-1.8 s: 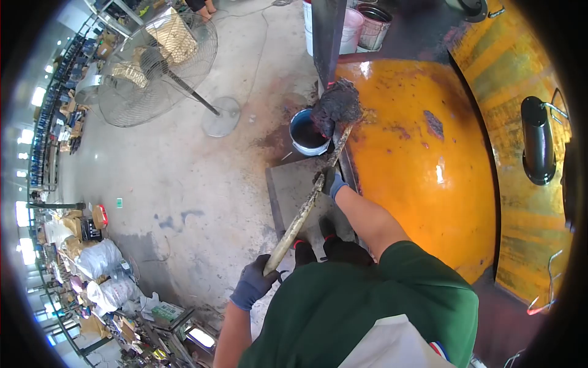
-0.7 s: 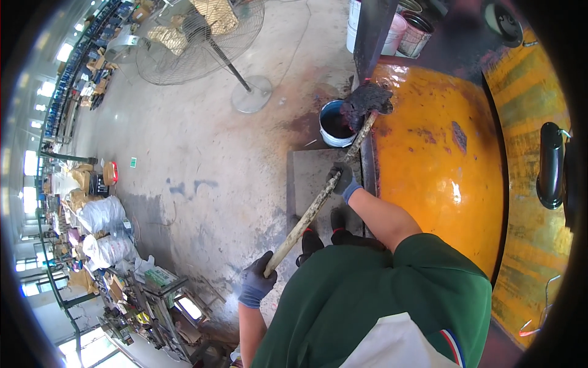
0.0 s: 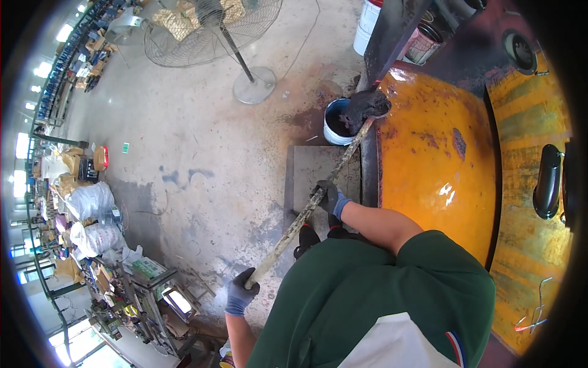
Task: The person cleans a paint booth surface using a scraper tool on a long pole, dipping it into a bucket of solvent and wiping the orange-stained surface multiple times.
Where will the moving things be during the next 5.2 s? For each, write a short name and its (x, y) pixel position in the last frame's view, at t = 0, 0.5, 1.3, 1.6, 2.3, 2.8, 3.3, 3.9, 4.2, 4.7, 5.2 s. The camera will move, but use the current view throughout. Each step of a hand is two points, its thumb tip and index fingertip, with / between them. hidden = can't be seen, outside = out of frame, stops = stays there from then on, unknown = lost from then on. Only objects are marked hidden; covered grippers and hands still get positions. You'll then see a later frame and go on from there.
long-handled skimmer scoop: (322, 190) (315, 191) (307, 188) (303, 190) (308, 159) (325, 122) (318, 112) (307, 124) (303, 123) (283, 144) (303, 177)
left hand: (257, 284)/(253, 271) (255, 282)/(250, 272) (267, 271)/(265, 260) (250, 277)/(245, 266) (231, 209)/(226, 194) (302, 129)/(305, 114) (294, 93)/(300, 91) (199, 133)/(204, 132) (155, 151)/(164, 145) (132, 225)/(134, 206) (155, 216)/(164, 212)
right hand: (320, 182)/(319, 185) (312, 186)/(309, 189) (306, 176)/(308, 179) (301, 181)/(304, 183) (319, 142)/(318, 145) (329, 120)/(328, 122) (326, 114)/(323, 116) (307, 128)/(305, 134) (301, 122)/(298, 132) (283, 136)/(278, 140) (313, 165)/(312, 169)

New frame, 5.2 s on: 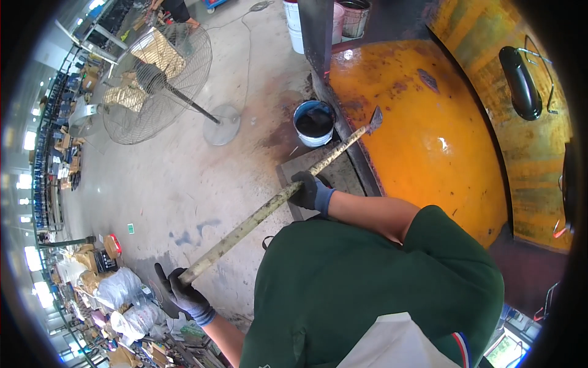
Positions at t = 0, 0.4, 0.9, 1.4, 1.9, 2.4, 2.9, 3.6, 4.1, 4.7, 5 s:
long-handled skimmer scoop: (288, 191) (296, 186) (381, 130) (448, 165) (440, 133) (427, 116) (415, 139) (392, 158) (388, 173) (391, 193) (389, 192)
left hand: (176, 278)/(182, 272) (210, 287)/(211, 271) (300, 194)/(319, 184) outside outside outside outside (398, 181)/(395, 187) (398, 206)/(396, 203) stops
right hand: (294, 176)/(295, 179) (312, 158)/(309, 159) (359, 132)/(357, 136) (438, 186)/(440, 187) (434, 150)/(435, 151) (420, 135)/(421, 136) (407, 177)/(410, 178) (378, 237)/(383, 232) (378, 278)/(396, 264) (395, 307)/(402, 306) (398, 305)/(406, 302)

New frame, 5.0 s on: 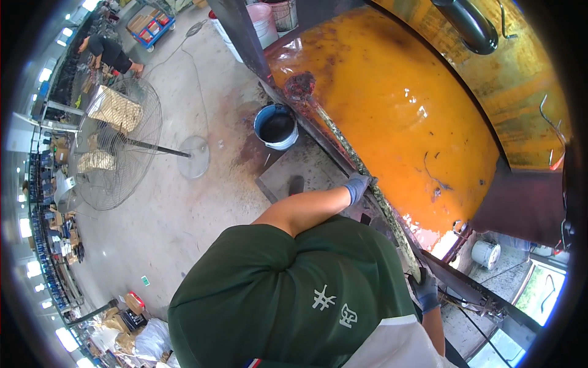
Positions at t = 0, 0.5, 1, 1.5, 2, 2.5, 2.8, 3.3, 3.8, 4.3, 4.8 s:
long-handled skimmer scoop: (364, 170) (341, 170) (330, 172) (335, 176) (358, 167) (377, 189) (368, 189) (349, 161) (325, 135) (334, 125) (371, 159)
left hand: (375, 179)/(373, 179) (343, 167)/(344, 170) (332, 168)/(333, 172) (339, 174)/(339, 176) (371, 172)/(373, 173) (391, 207)/(391, 208) (383, 197)/(382, 200) (355, 169)/(351, 171) (328, 131)/(327, 135) (344, 133)/(342, 133) (380, 179)/(380, 178)
right hand: (411, 278)/(418, 272) (403, 266)/(409, 247) (387, 248)/(389, 233) (392, 268)/(398, 250) (389, 285)/(395, 280) (400, 311)/(408, 310) (398, 300)/(405, 296) (389, 256)/(392, 253) (365, 209)/(367, 206) (369, 226)/(370, 219) (372, 278)/(381, 277)

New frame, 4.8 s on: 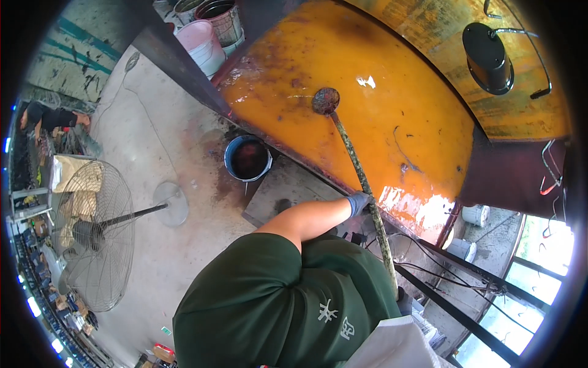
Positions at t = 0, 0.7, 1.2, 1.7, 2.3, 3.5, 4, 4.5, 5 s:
long-handled skimmer scoop: (364, 184) (328, 184) (325, 166) (327, 165) (347, 163) (265, 135) (276, 112) (316, 144) (330, 177)
left hand: (375, 199)/(375, 199) (336, 194)/(336, 193) (327, 165)/(328, 167) (331, 172)/(331, 172) (352, 176)/(351, 175) (259, 184)/(254, 179) (227, 186)/(224, 178) (239, 193)/(237, 183) (253, 219)/(252, 208)
right hand: (389, 295)/(396, 292) (378, 277)/(378, 269) (361, 251)/(360, 249) (359, 256)/(356, 253) (360, 242)/(360, 242) (369, 267)/(370, 267) (360, 254)/(359, 253) (355, 281)/(354, 286) (363, 269)/(361, 270)

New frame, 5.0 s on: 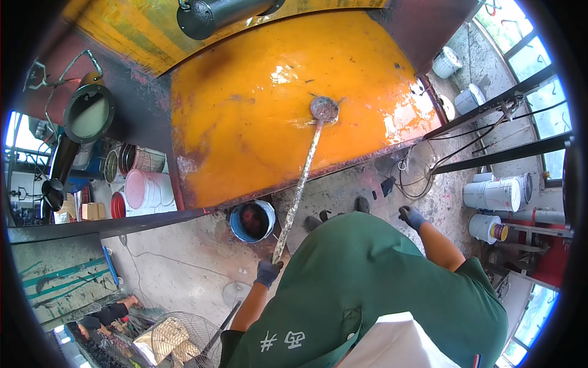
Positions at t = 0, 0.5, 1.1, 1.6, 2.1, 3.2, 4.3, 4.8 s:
long-handled skimmer scoop: (303, 179) (339, 170) (366, 205) (352, 229) (335, 218) (316, 258) (324, 260) (323, 260)
left hand: (282, 261)/(276, 255) (302, 253)/(296, 246) (336, 284)/(318, 263) (353, 336)/(346, 337) (351, 327)/(341, 330) (406, 303)/(404, 309) (393, 278)/(392, 282) (390, 272)/(392, 277)
right hand: (400, 210)/(400, 212) (345, 177)/(341, 182) (357, 200)/(356, 205) (344, 233)/(342, 237) (327, 224)/(328, 227) (325, 267)/(331, 266) (387, 148)/(387, 148) (380, 147)/(380, 148)

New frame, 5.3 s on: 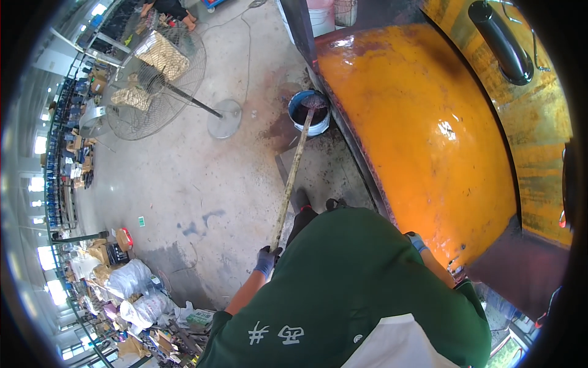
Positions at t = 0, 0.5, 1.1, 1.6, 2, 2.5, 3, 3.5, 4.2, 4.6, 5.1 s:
long-handled skimmer scoop: (292, 175) (289, 174) (290, 175) (289, 171) (291, 173) (284, 174) (269, 181) (270, 185) (250, 166) (239, 160) (246, 161)
blue and white bucket: (310, 112) (310, 112) (310, 112) (310, 112) (310, 112) (310, 112) (310, 112) (310, 112) (310, 112) (289, 106) (296, 116)
left hand: (282, 249)/(277, 251) (287, 223)/(282, 227) (284, 228)/(278, 231) (277, 250)/(272, 250) (287, 216)/(281, 217) (266, 230)/(257, 226) (246, 245)/(240, 243) (248, 258)/(242, 255) (221, 238)/(217, 234) (201, 235)/(197, 230) (211, 243)/(208, 239)
right hand: (403, 234)/(402, 236) (402, 230)/(401, 232) (401, 231)/(400, 233) (398, 227)/(397, 230) (391, 209)/(392, 210) (384, 211)/(385, 213) (393, 221)/(393, 224) (344, 181)/(345, 181) (372, 167)/(373, 170) (370, 186)/(370, 189) (349, 164)/(351, 164)

